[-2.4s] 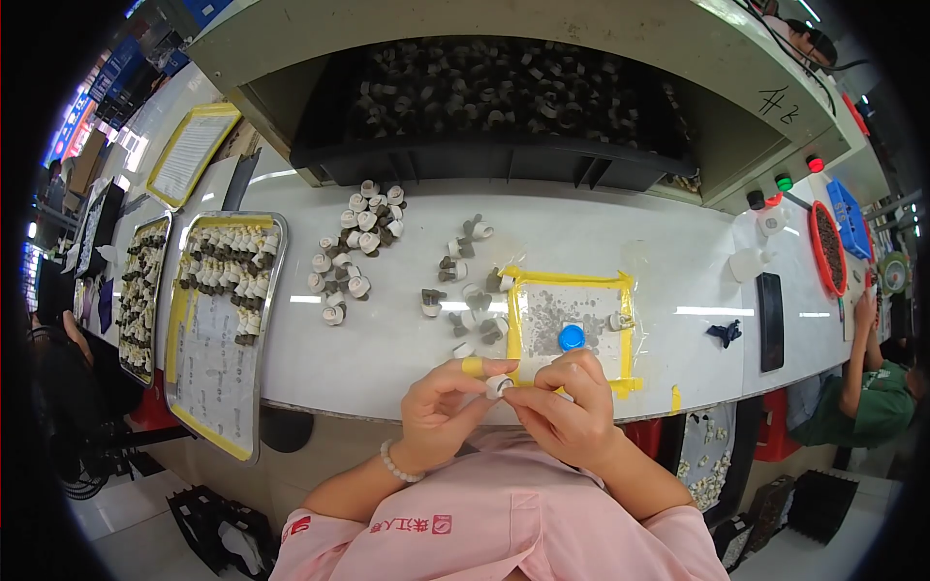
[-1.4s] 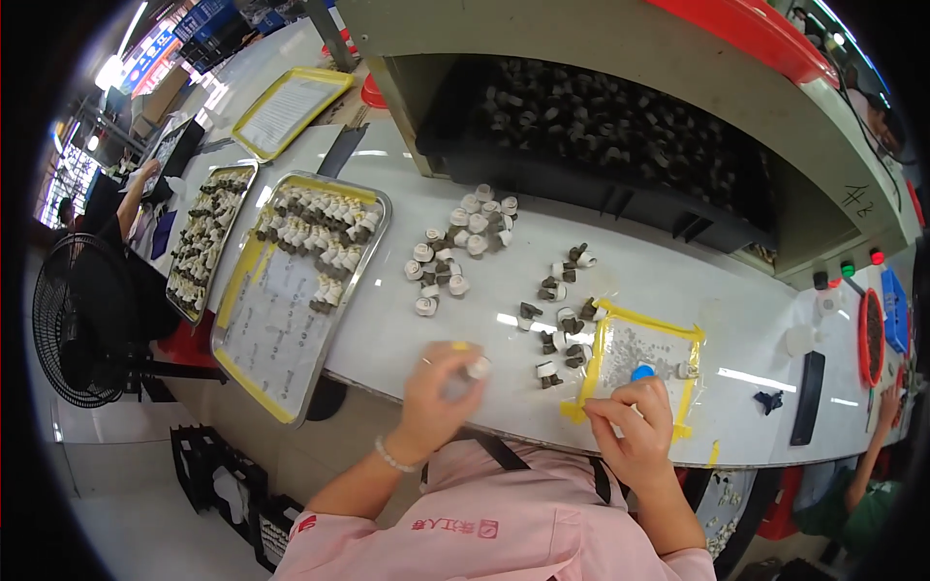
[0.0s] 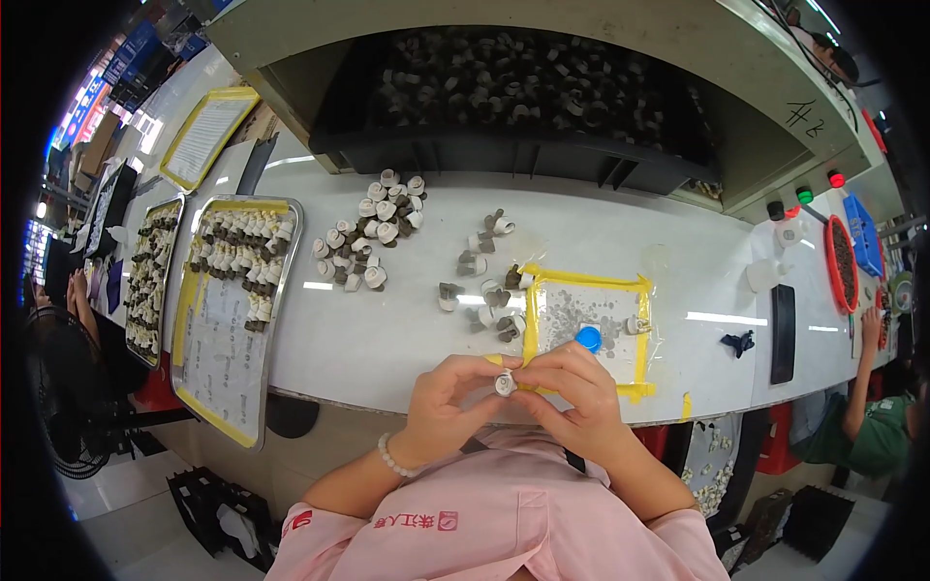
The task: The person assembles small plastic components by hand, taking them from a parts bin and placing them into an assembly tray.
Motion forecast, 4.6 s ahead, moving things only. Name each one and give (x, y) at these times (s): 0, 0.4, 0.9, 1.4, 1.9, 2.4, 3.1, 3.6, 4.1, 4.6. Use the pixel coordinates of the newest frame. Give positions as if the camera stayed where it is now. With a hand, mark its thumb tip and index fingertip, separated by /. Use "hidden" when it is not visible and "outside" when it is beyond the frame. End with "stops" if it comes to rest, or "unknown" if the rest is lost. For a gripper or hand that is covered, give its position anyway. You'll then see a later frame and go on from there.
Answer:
white and dark figurine base: (503, 383) (511, 382) (500, 372) (531, 375) (535, 379) (543, 372) (547, 376) stops
white and yellow figurine top: (635, 327) (635, 327) (639, 326) (618, 338) (593, 340) (603, 338) (603, 343) (569, 375) (567, 381) (570, 385)
left hand: (501, 398)/(499, 369) (501, 399)/(509, 371) (498, 387)/(514, 351) (523, 385)/(527, 362) (529, 392)/(533, 366) (532, 387)/(537, 360) (532, 386)/(539, 363) (536, 390)/(543, 367) (536, 392)/(546, 376) (528, 377)/(545, 372)
right hand: (520, 397)/(522, 378) (529, 392)/(529, 376) (638, 345)/(645, 320) (619, 349)/(624, 331) (598, 356)/(598, 338) (603, 353)/(606, 331) (600, 362)/(602, 333) (572, 392)/(567, 364) (564, 399)/(560, 371) (568, 401)/(566, 369)

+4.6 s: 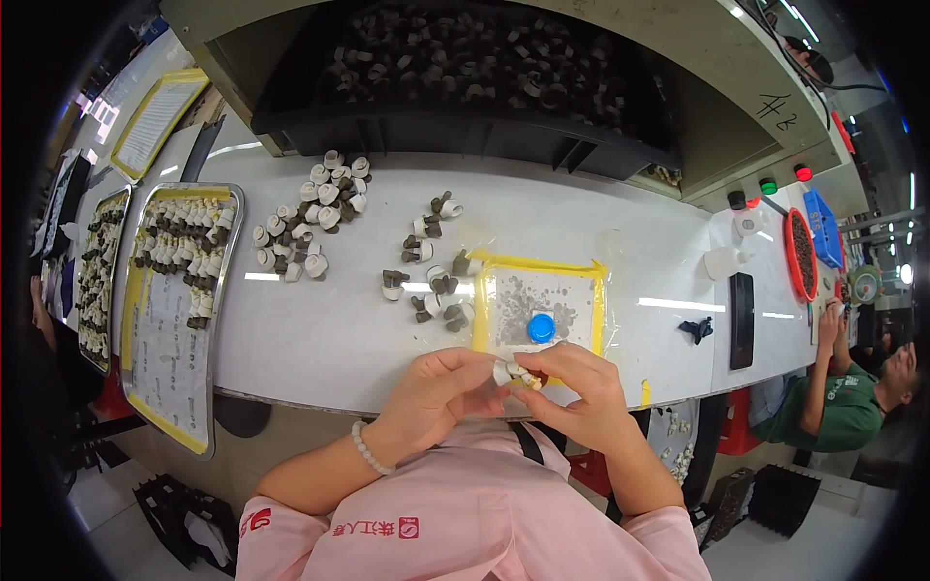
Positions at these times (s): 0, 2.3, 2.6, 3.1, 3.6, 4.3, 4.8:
white and dark figurine base: (500, 373) (266, 318) (283, 288) (241, 302) (177, 330) (180, 321) (180, 321)
white and yellow figurine top: (523, 376) hidden (289, 273) (257, 279) (187, 314) (184, 305) (184, 305)
white and dark figurine base: (394, 283) (394, 283) (394, 283) (394, 283) (394, 283) (398, 295) (449, 350)
left hand: (478, 368)/(496, 362) (270, 317)/(262, 302) (286, 292)/(279, 278) (254, 310)/(242, 292) (185, 336)/(177, 314) (400, 308)/(405, 275) (424, 346)/(441, 330)
right hand: (521, 392)/(518, 358) (668, 386)/(673, 385) (657, 387)/(669, 375) (657, 383)/(662, 375) (683, 396)/(676, 393) (614, 309)/(623, 295) (641, 352)/(658, 325)

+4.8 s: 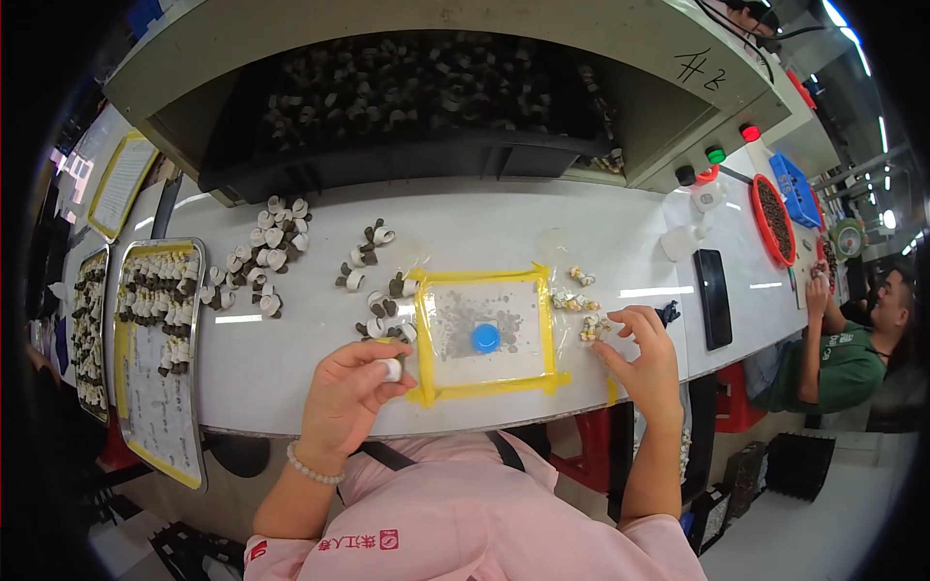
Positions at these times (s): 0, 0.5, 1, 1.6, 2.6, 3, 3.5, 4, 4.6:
white and dark figurine base: (389, 369) (420, 385) (417, 386) (416, 380) (440, 386) (442, 379) (451, 382) (448, 385) (442, 378)
white and yellow figurine top: hidden (590, 328) (575, 327) (557, 342) (495, 337) (502, 337) (487, 369) (469, 382) (471, 375)
left hand: (375, 368)/(388, 351) (434, 401)/(436, 368) (434, 401)/(427, 369) (424, 393)/(432, 363) (439, 398)/(443, 374) (437, 393)/(441, 363) (441, 393)/(446, 367) (442, 394)/(448, 377) (428, 369)/(444, 366)
right hand: (603, 349)/(618, 319) (598, 338)/(597, 316) (587, 337)/(583, 322) (557, 352)/(559, 330) (509, 349)/(500, 334) (513, 346)/(504, 326) (493, 382)/(481, 352) (475, 395)/(462, 370) (467, 399)/(458, 351)

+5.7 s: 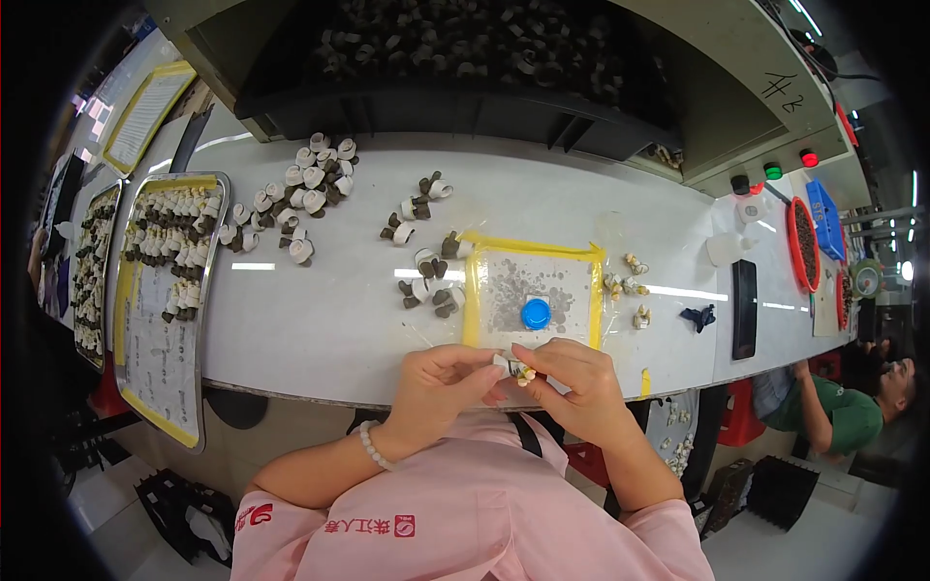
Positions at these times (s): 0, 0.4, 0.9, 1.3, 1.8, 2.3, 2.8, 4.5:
white and dark figurine base: (501, 365) (501, 366) (499, 364) (500, 363) (501, 363) (501, 363) (501, 364) (349, 371)
white and yellow figurine top: (523, 373) (523, 373) (522, 371) (520, 369) (522, 370) (521, 370) (522, 370) (377, 371)
left hand: (492, 374)/(500, 357) (492, 374)/(501, 358) (493, 371)/(503, 358) (489, 371)/(501, 359) (492, 372)/(502, 358) (492, 371)/(503, 357) (494, 371)/(504, 358) (344, 390)/(340, 357)

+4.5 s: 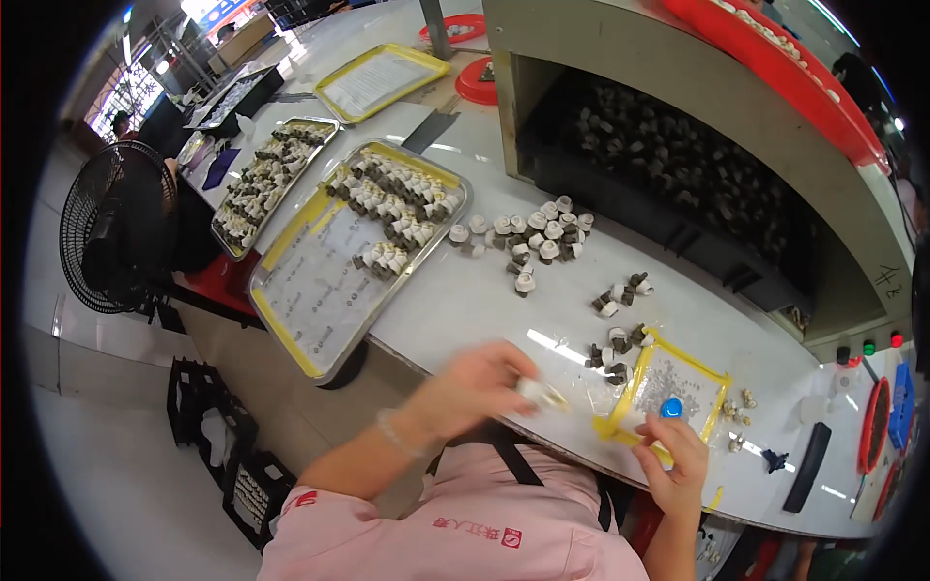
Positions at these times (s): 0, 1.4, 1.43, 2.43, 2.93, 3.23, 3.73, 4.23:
white and dark figurine base: (600, 356) (600, 356) (600, 356) (603, 401) (606, 408) (615, 415) (620, 420) (628, 426)
white and yellow figurine top: (735, 443) (739, 444) (739, 447) (690, 438) (679, 418) stops
left hand: (518, 402)/(526, 376) (551, 363)/(562, 332) (570, 375)/(581, 342) (594, 420)/(606, 393) (602, 424)/(615, 401) (605, 429)/(628, 408) (608, 429)/(622, 409) (615, 435)/(632, 416)
right hand: (638, 450)/(646, 419) (728, 448)/(741, 434) (729, 447)/(742, 433) (689, 451)/(700, 433) (680, 430)/(688, 412) (674, 423)/(680, 405) stops

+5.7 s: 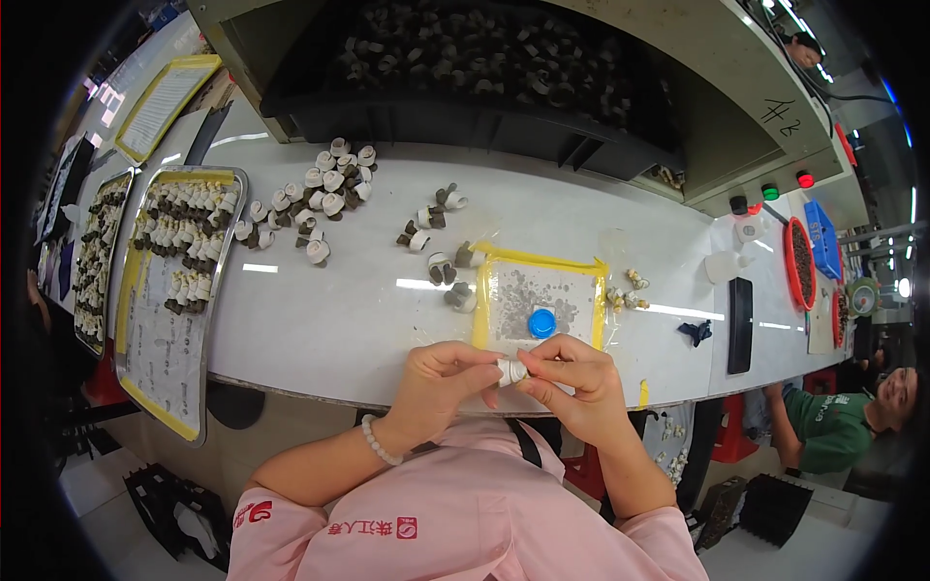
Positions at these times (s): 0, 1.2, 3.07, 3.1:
white and dark figurine base: (503, 373) (511, 371) (165, 300) (165, 297)
left hand: (491, 373)/(500, 360) (492, 365)/(510, 361) (169, 312)/(162, 289) (168, 314)/(162, 291)
right hand: (521, 391)/(515, 359) (529, 389)/(522, 352) (618, 321)/(614, 302) (618, 322)/(615, 304)

